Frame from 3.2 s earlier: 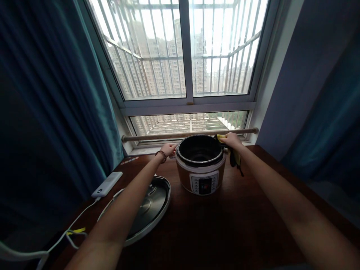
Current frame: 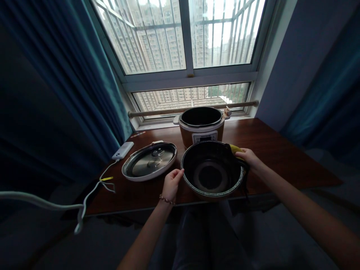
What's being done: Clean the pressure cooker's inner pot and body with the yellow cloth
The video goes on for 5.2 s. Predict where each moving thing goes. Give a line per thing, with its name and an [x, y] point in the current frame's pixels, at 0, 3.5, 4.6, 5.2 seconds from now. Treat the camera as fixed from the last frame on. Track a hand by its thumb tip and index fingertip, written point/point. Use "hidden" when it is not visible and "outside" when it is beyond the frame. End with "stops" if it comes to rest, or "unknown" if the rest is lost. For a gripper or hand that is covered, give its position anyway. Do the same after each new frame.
yellow and black cloth: [237, 155] hidden [230, 169] [211, 149]
left hand: [185, 170]/[183, 177] [204, 196]/[207, 193] [210, 197]/[208, 196] [212, 199]/[208, 198]

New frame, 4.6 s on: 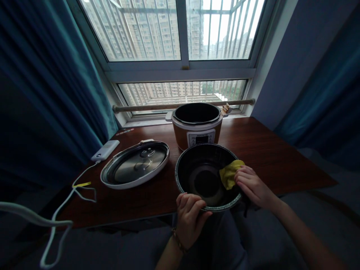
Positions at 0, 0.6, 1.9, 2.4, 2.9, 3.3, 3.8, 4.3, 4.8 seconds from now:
black-lined inner pot: [208, 177] [211, 178] [210, 176] [207, 178] [206, 179] [210, 176] [210, 176] [212, 181] [212, 186]
yellow and black cloth: [232, 174] [209, 150] [234, 214] [245, 185] [236, 175] [212, 216] [215, 205] [188, 203] [194, 158]
left hand: [210, 211]/[207, 208] [213, 214]/[207, 211] [209, 212]/[208, 210] [213, 212]/[209, 211] [213, 212]/[209, 210] [200, 226]/[202, 207] [239, 222]/[231, 202] [189, 201]/[192, 203] [184, 162]/[195, 156]
right hand: [238, 184]/[236, 188] [221, 152]/[211, 150] [209, 203]/[212, 206] [230, 180]/[228, 180] [230, 165]/[235, 167] [212, 194]/[212, 205] [239, 179]/[245, 170] [240, 182]/[236, 178] [241, 180]/[234, 176]

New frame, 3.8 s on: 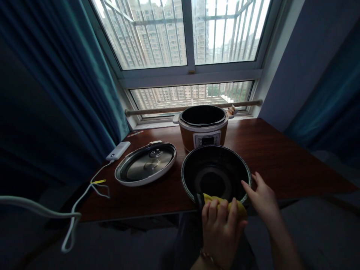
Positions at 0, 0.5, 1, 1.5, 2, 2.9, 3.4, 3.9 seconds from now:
black-lined inner pot: [216, 177] [217, 180] [217, 185] stops
yellow and black cloth: [220, 204] [194, 201] [200, 158] [202, 154] [194, 176] [196, 205] [202, 159] [183, 184]
left hand: [244, 221]/[237, 202] [196, 198]/[198, 201] [190, 162]/[201, 156] [193, 156]/[197, 151] [183, 185]/[188, 179] [197, 200]/[196, 204] [205, 165]/[209, 168] [192, 189]/[193, 191]
right hand: [245, 179]/[252, 171] [246, 182]/[242, 179] [247, 181]/[240, 176] [247, 181]/[242, 171] stops

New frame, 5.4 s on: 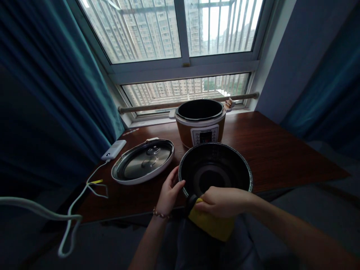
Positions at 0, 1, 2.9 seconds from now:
yellow and black cloth: [211, 221] [200, 152] [227, 153]
right hand: [197, 207]/[208, 215] [210, 158]/[205, 163] [233, 167]/[231, 169]

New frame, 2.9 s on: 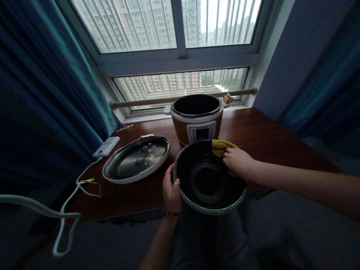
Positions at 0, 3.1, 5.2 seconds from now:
yellow and black cloth: [224, 150] [208, 196] hidden
left hand: [178, 178]/[174, 165] [202, 187]/[214, 188] [218, 214]/[223, 211]
right hand: [230, 165]/[228, 167] [241, 165]/[236, 150] [212, 184]/[213, 184]

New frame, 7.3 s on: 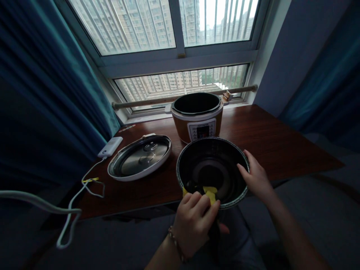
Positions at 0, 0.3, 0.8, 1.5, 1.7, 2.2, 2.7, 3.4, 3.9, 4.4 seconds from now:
yellow and black cloth: [205, 195] [206, 203] [206, 195] [193, 180] [192, 166] [203, 154] [191, 169] [207, 205] [213, 188] [303, 182]
left hand: [231, 231]/[221, 203] [206, 221]/[205, 196] [231, 208]/[217, 206] [193, 183]/[191, 188] [185, 166]/[190, 165] [195, 148]/[206, 148] [186, 165]/[189, 165] [193, 206]/[201, 195] [188, 210]/[192, 197] [239, 212]/[231, 209]
right hand: [240, 163]/[243, 150] [241, 164]/[241, 151] [244, 164]/[242, 151] [244, 164]/[243, 151] [244, 164]/[243, 151] [244, 164]/[243, 152] [244, 164]/[243, 151] [236, 167]/[239, 149] [220, 190]/[209, 182] [296, 191]/[292, 173]

